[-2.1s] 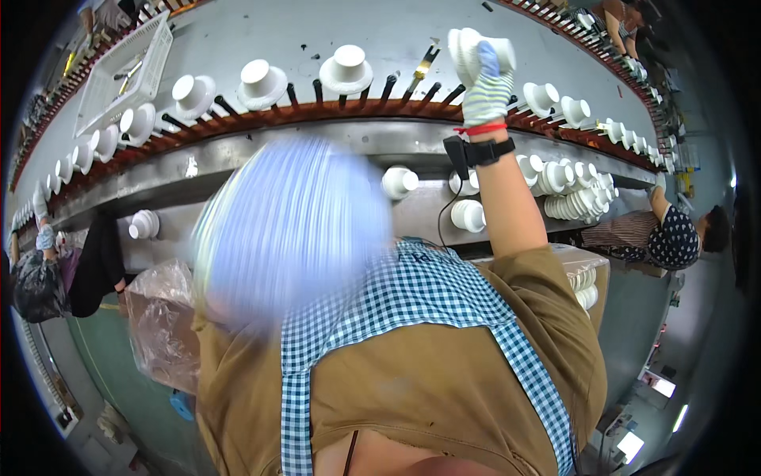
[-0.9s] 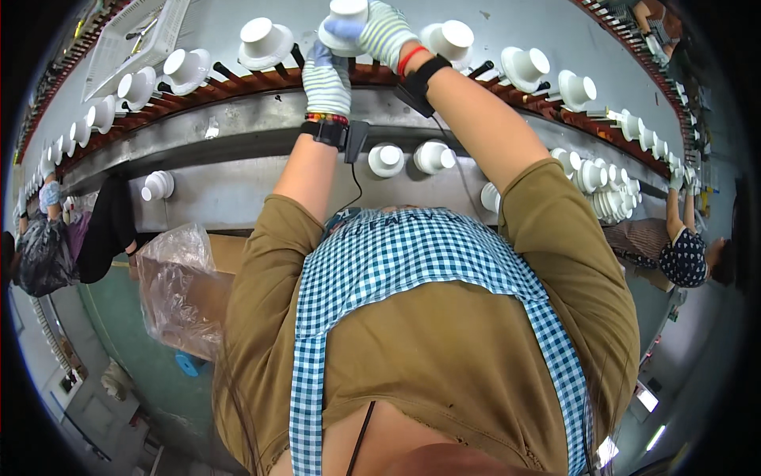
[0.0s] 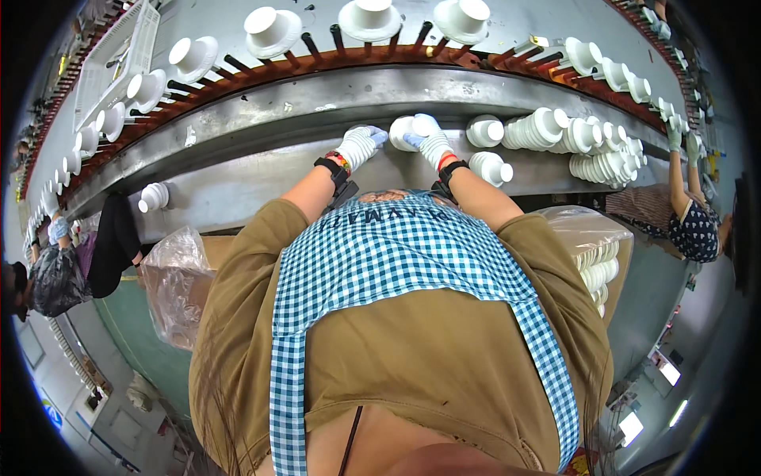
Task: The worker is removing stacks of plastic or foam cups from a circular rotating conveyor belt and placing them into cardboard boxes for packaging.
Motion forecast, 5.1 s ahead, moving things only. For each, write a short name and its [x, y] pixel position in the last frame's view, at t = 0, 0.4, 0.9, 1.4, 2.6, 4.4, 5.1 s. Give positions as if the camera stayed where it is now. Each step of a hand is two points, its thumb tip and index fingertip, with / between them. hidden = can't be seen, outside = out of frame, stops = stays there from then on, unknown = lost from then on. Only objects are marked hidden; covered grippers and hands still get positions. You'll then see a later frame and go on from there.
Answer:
stack of white plastic cups: [409, 131] [414, 127] [430, 127] [544, 36] outside [628, 76] [604, 56]
left hand: [383, 132]/[384, 134] [391, 132]/[390, 129] [412, 110]/[423, 115] [466, 50]/[456, 20] [414, 20]/[416, 15] [611, 79]/[608, 69] [583, 50]/[583, 45]
right hand: [401, 136]/[415, 114] [411, 127]/[421, 109] [425, 117]/[427, 107] [563, 36]/[542, 19] outside [634, 74]/[619, 60] [607, 50]/[593, 35]

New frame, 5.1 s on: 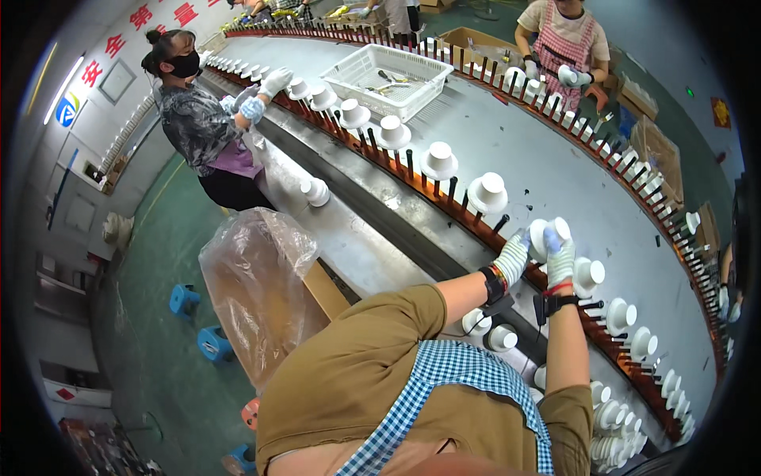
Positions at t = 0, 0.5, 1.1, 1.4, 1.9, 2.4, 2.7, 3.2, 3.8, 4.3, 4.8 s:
stack of white plastic cups: [548, 238] [569, 338] [611, 396] [644, 391] [661, 352] [638, 342] [629, 328] stops
stack of white plastic cups: [502, 339] [502, 339] [502, 339] [502, 339] [502, 339] [502, 339] [502, 339] [543, 363] [521, 397] [610, 393] [651, 349]
left hand: [528, 228]/[538, 229] [514, 262]/[517, 261] [618, 358]/[626, 349] [627, 353]/[639, 345] [623, 335]/[625, 332] [601, 330]/[603, 317] [555, 329]/[554, 325] [483, 347]/[478, 346] [523, 386]/[513, 389] [610, 373]/[609, 373] [631, 360]/[634, 356]
right hand: [547, 228]/[550, 219] [551, 325]/[552, 312] [600, 385]/[597, 379] [630, 380]/[634, 381] [649, 326]/[648, 319] [612, 319]/[625, 310] [595, 341]/[611, 331] [535, 368]/[549, 359] [527, 395]/[521, 391] [615, 394]/[615, 387] [662, 345]/[658, 339]

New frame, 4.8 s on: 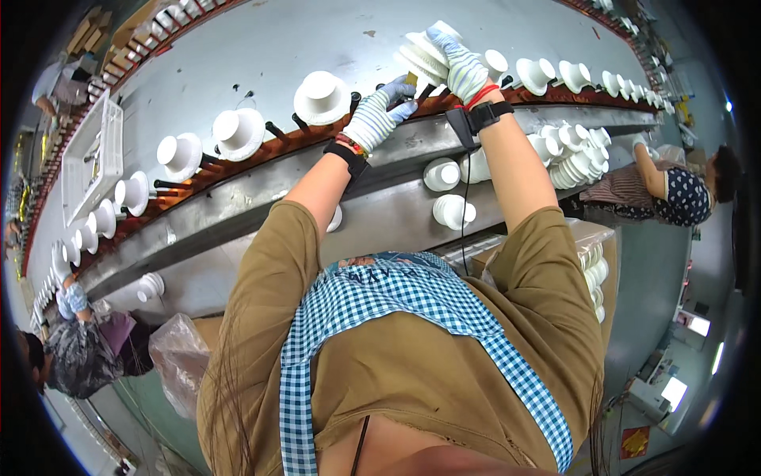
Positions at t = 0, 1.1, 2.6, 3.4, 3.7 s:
stack of white plastic cups: [429, 55] [477, 65] [382, 67] [343, 73] [281, 82]
left hand: [412, 102]/[415, 90] [362, 113]/[357, 91] [290, 100]/[296, 83] [264, 97]/[268, 74] [236, 115]/[245, 99]
right hand: [440, 33]/[428, 33] [380, 83]/[375, 70] [309, 97]/[316, 65] [287, 80]/[291, 59] [237, 78]/[238, 66]

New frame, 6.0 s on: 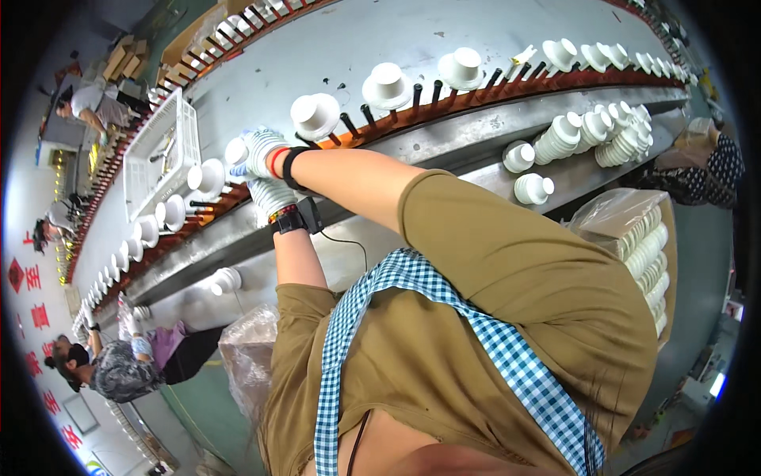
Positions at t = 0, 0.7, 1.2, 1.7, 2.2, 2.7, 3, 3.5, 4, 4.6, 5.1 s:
stack of white plastic cups: [243, 154] [235, 157] [511, 79] [478, 58] [426, 91] [391, 93] [391, 93] [391, 93] hidden hidden hidden
stack of white plastic cups: [432, 192] [432, 192] [432, 192] [432, 192] [432, 192] [453, 175] [447, 182] [485, 172] [523, 47] [482, 64] [424, 77]
left hand: [274, 165]/[264, 148] [261, 162]/[261, 157] [454, 119]/[453, 105] [447, 97]/[448, 91] [403, 107]/[394, 100] [415, 180]/[418, 182] [425, 196]/[427, 202] [474, 164]/[481, 163] [514, 86]/[508, 79] [462, 92]/[462, 87] [405, 103]/[408, 91]
right hand: [241, 163]/[254, 135] [227, 160]/[235, 143] [527, 78]/[516, 73] [468, 50]/[461, 47] [402, 93]/[401, 87] [442, 179]/[439, 162] [443, 183]/[448, 182] [491, 162]/[484, 161] [530, 36]/[522, 36] [478, 59]/[470, 60] [419, 86]/[415, 74]

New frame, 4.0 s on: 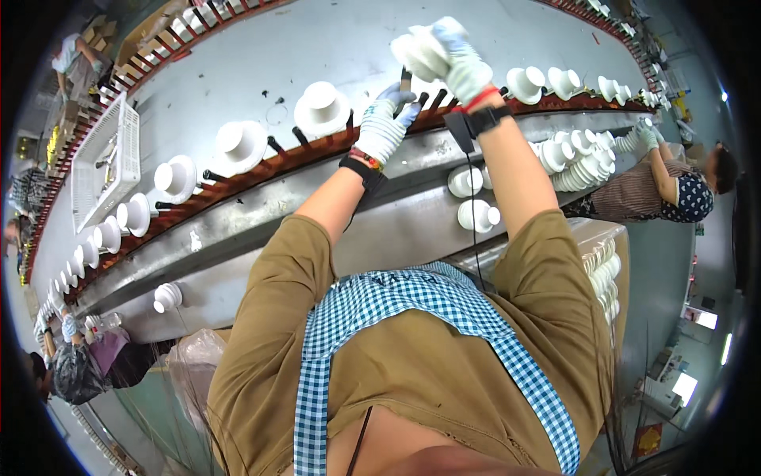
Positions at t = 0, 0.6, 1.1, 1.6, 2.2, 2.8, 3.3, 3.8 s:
stack of white plastic cups: [426, 51] [340, 94] [273, 119] [230, 133] [500, 72] [482, 59] [442, 83] [446, 81]
left hand: [413, 109]/[408, 97] [339, 123]/[341, 114] [264, 149]/[271, 130] [245, 164]/[241, 155] [397, 155]/[399, 143] [477, 110]/[477, 98] [431, 93]/[426, 83] [410, 101]/[413, 98]
right hand: [436, 32]/[426, 33] [327, 90]/[324, 89] [259, 137]/[265, 114] [215, 147]/[222, 133] [485, 70]/[490, 51] [494, 44]/[474, 43] [443, 85]/[431, 79] [456, 48]/[444, 55]

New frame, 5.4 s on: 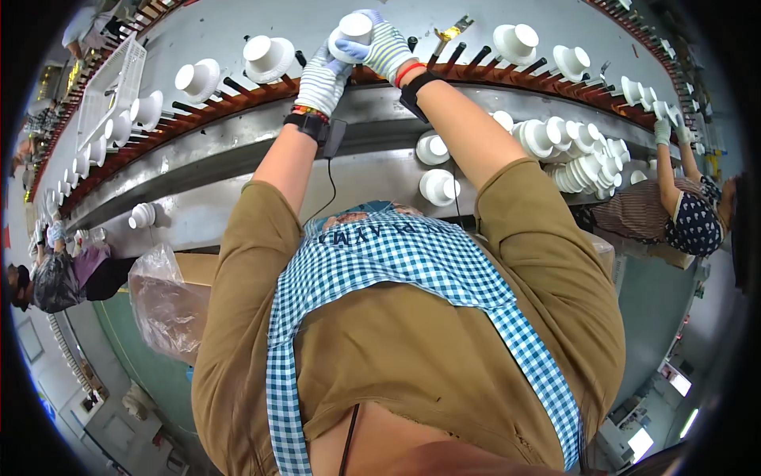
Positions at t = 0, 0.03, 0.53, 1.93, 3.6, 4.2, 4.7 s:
stack of white plastic cups: [352, 37] [348, 38] [321, 46] hidden hidden hidden hidden
stack of white plastic cups: [432, 148] [432, 148] [439, 146] [381, 142] [148, 102] [133, 94] [289, 15]
left hand: [349, 50]/[350, 38] [345, 54]/[343, 41] [378, 83]/[379, 73] [343, 123]/[340, 113] [193, 94]/[197, 90] [170, 116]/[169, 113] [308, 71]/[308, 53]
right hand: [336, 48]/[355, 18] [335, 53]/[352, 20] [448, 148]/[444, 133] [393, 139]/[395, 125] [158, 74]/[166, 74] [139, 100]/[145, 81] outside

